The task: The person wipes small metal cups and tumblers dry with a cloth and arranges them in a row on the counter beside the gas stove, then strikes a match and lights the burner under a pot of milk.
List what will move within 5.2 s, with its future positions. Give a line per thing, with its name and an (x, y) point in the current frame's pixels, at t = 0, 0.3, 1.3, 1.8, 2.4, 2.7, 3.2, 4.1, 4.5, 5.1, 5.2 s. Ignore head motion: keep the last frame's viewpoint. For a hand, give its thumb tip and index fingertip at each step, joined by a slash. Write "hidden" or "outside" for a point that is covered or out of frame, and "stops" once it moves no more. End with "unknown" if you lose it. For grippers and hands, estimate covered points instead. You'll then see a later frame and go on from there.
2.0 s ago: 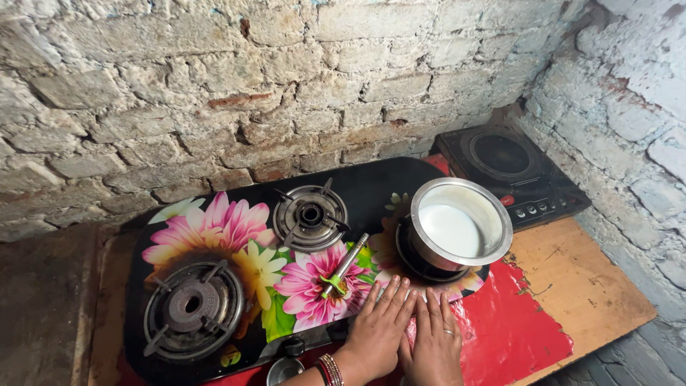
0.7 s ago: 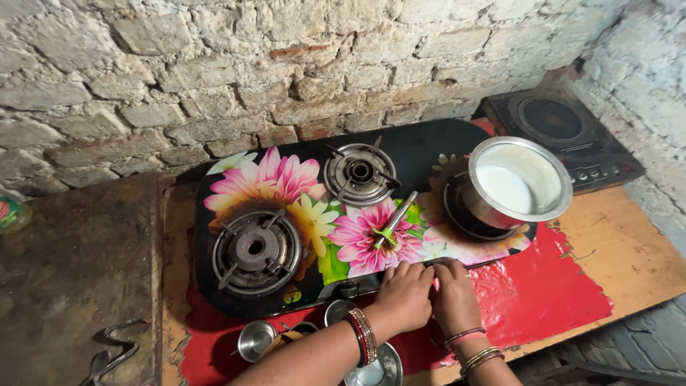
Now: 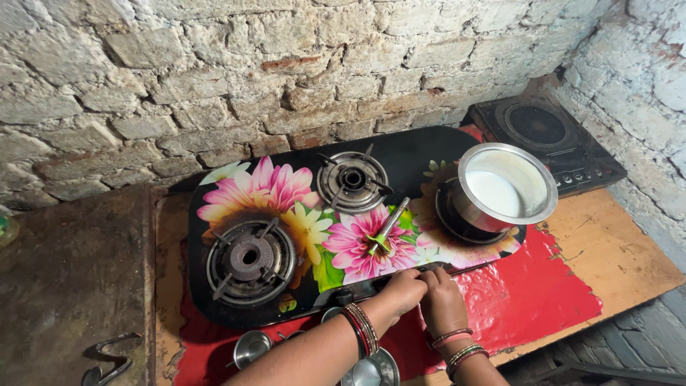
left hand: (423, 288)/(429, 284) (422, 290)/(427, 285) (425, 290)/(431, 283) (425, 291)/(429, 287) (421, 292)/(429, 287) (423, 291)/(424, 280) (422, 289)/(424, 290) (421, 273)/(427, 285) (429, 284)/(432, 285) (437, 331)/(442, 294) (438, 343)/(444, 307)
right hand: (427, 287)/(423, 278) (425, 287)/(421, 277) (427, 283)/(423, 275) (425, 283)/(425, 275) (427, 286)/(422, 277) (424, 289)/(419, 278) (423, 294)/(416, 283) (421, 280)/(434, 274) (424, 280)/(435, 270) (438, 327)/(451, 292) (438, 341)/(451, 305)

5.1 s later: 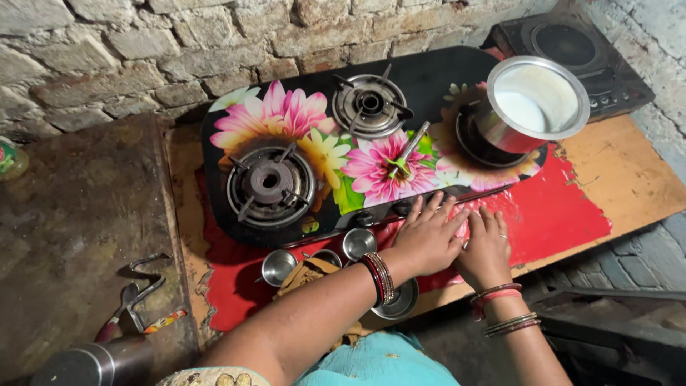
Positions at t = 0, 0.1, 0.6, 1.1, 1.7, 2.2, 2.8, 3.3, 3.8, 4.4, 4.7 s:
steel tumbler: hidden (464, 251) (462, 264) (448, 261) (426, 297) (396, 315) (307, 333) (284, 337) (297, 340) (303, 326) hidden
mustard brown cloth: (309, 277) (309, 277) (309, 277) (309, 277) (309, 277) (309, 277) (309, 277) (336, 328) (299, 367) (327, 342) (313, 349)
left hand: (459, 239)/(464, 207) (459, 250)/(465, 219) (444, 279)/(436, 245) (439, 283)/(434, 254) (412, 278)/(417, 274) (384, 303)/(389, 297) (312, 296)/(315, 293) (291, 300)/(294, 299) (305, 295)/(310, 296) (304, 280)/(305, 277) (313, 278)/(315, 280)
right hand: (457, 240)/(470, 207) (457, 252)/(471, 219) (459, 271)/(466, 247) (445, 270)/(467, 251) (444, 306)/(447, 298) (410, 326)/(396, 322) (319, 327)/(330, 311) (341, 320)/(344, 327) (269, 353)/(295, 302) (304, 349)/(299, 332) (289, 351)/(299, 321)

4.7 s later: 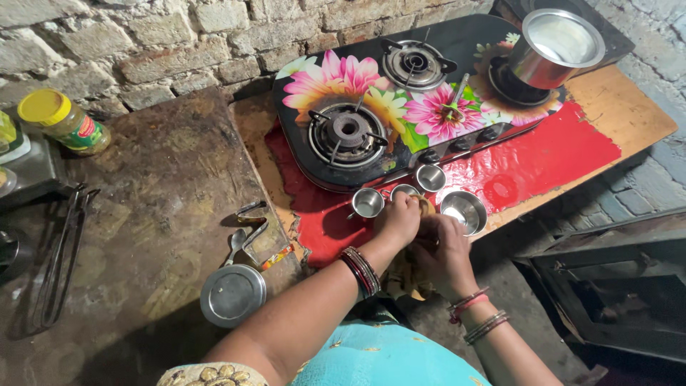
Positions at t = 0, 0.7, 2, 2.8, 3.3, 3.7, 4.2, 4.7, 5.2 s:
steel tumbler: hidden hidden hidden (426, 205) (435, 209) (443, 212) (444, 215) (444, 190) (434, 188)
mustard brown cloth: (413, 268) (413, 260) (406, 260) (413, 258) (415, 258) (425, 266) (435, 264) (432, 249) (425, 255)
left hand: (416, 198)/(412, 204) (417, 192)/(411, 198) (419, 189)/(415, 197) (425, 182)/(428, 186) (433, 183)/(428, 193) (435, 181)/(441, 191) (419, 187)/(428, 196) (426, 229)/(432, 234) (445, 204)/(416, 166)
right hand: (419, 249)/(431, 217) (428, 224)/(427, 215) (398, 241)/(415, 202) (422, 238)/(428, 200) (416, 247)/(438, 200) (461, 242)/(443, 213) (474, 237)/(457, 224) (460, 215)/(451, 207) (455, 218)/(450, 207)

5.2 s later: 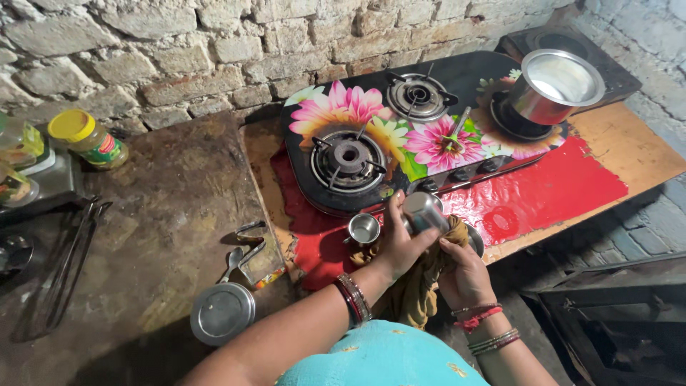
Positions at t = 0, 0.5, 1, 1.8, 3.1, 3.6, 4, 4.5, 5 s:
steel tumbler: (426, 216) (437, 230) (433, 226) (425, 232) (424, 231) (428, 233) (427, 236) (418, 232) (413, 232)
mustard brown cloth: (418, 281) (412, 292) (405, 285) (387, 285) (385, 287) (388, 285) (383, 287) (379, 285) (384, 294)
left hand: (435, 231)/(408, 194) (436, 205)/(434, 216) (438, 210)/(439, 208) (435, 209)/(432, 212) (432, 217)/(429, 216) (436, 215)/(431, 216) (438, 217)/(434, 218) (431, 215)/(430, 212) (420, 216)/(423, 207)
right hand: (446, 245)/(442, 234) (410, 255)/(414, 253) (427, 238)/(419, 232) (398, 254)/(397, 237) (391, 256)/(391, 234) (394, 249)/(393, 232) (395, 258)/(394, 240) (388, 254)/(387, 234) (386, 264)/(391, 241)

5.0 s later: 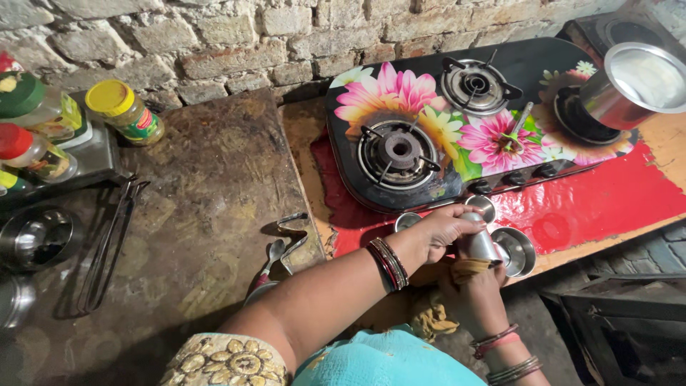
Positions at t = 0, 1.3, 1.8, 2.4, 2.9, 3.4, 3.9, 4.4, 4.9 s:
steel tumbler: (477, 241) (475, 222) (484, 230) (465, 224) (478, 250) (458, 260) (407, 265) (392, 262) (383, 256)
mustard brown cloth: (439, 306) (448, 290) (437, 310) (457, 286) (436, 321) (439, 322) (450, 270) stops
left hand: (485, 224)/(487, 214) (483, 217)/(470, 213) (494, 257)/(493, 249) (476, 253)/(479, 244) (478, 277)/(483, 267) (454, 280)/(423, 235) (408, 284)/(375, 259) (390, 276)/(375, 252) (384, 271)/(370, 243)
right hand: (444, 274)/(453, 250) (451, 265)/(478, 236) (464, 257)/(466, 246) (462, 269)/(494, 251) (445, 275)/(485, 238) (442, 293)/(474, 244) (406, 290)/(420, 247) (387, 287)/(403, 247) (396, 282)/(411, 247)

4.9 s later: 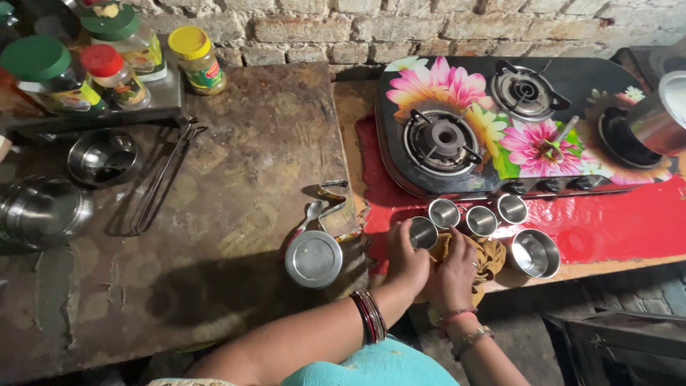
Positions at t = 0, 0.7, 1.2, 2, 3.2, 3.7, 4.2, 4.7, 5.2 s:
steel canister: (315, 263) (315, 263) (315, 263) (387, 243) (395, 245) (383, 241) (364, 245) stops
round steel canister lid: (313, 258) (313, 258) (313, 258) (382, 231) (412, 234) (399, 232) (379, 234) (411, 202) (372, 173)
left hand: (419, 248)/(409, 220) (397, 230)/(392, 215) (380, 254)/(368, 221) (396, 258)/(372, 203) (397, 268)/(394, 220) (385, 275)/(386, 221) (353, 281)/(363, 215) (365, 236)/(374, 187) (345, 163)/(349, 172)
right hand: (431, 258)/(452, 226) (375, 249)/(385, 210) (353, 266)/(346, 236) (375, 248)/(393, 211) (379, 245)/(410, 215) (368, 250)/(394, 209) (355, 253)/(370, 207) (438, 193)/(414, 185) (394, 162)/(380, 167)

